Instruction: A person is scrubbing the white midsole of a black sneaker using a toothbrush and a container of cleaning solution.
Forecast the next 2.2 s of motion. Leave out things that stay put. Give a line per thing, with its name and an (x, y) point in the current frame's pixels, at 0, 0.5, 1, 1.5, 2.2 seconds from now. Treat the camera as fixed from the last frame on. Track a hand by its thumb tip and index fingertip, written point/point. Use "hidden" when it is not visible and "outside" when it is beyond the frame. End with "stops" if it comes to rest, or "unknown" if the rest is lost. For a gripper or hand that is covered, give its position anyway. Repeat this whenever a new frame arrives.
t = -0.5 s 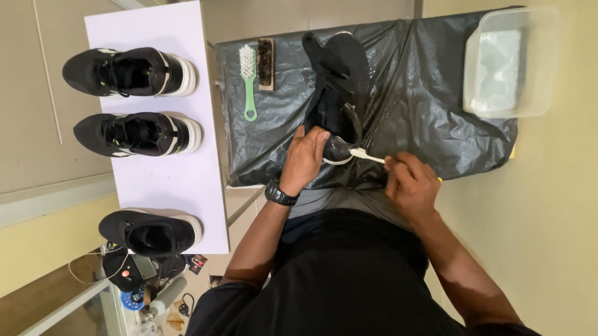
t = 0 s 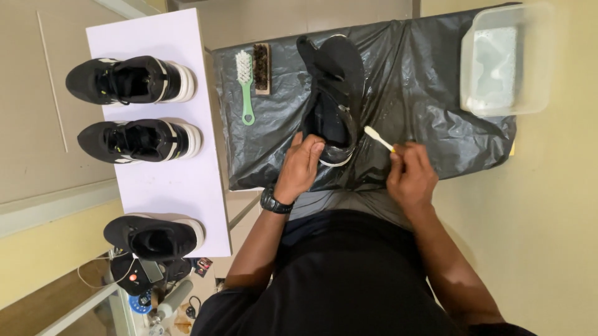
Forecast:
white toothbrush: (381, 140) (358, 142) (336, 116) (357, 128) (348, 108)
left hand: (320, 143)/(324, 150) (347, 161)/(336, 157) (343, 159)/(330, 163) (342, 159)/(330, 148) (342, 160)/(331, 143)
right hand: (395, 152)/(394, 151) (372, 155)/(370, 150) (359, 128)/(350, 126) (383, 139)/(371, 137) (371, 124)/(360, 122)

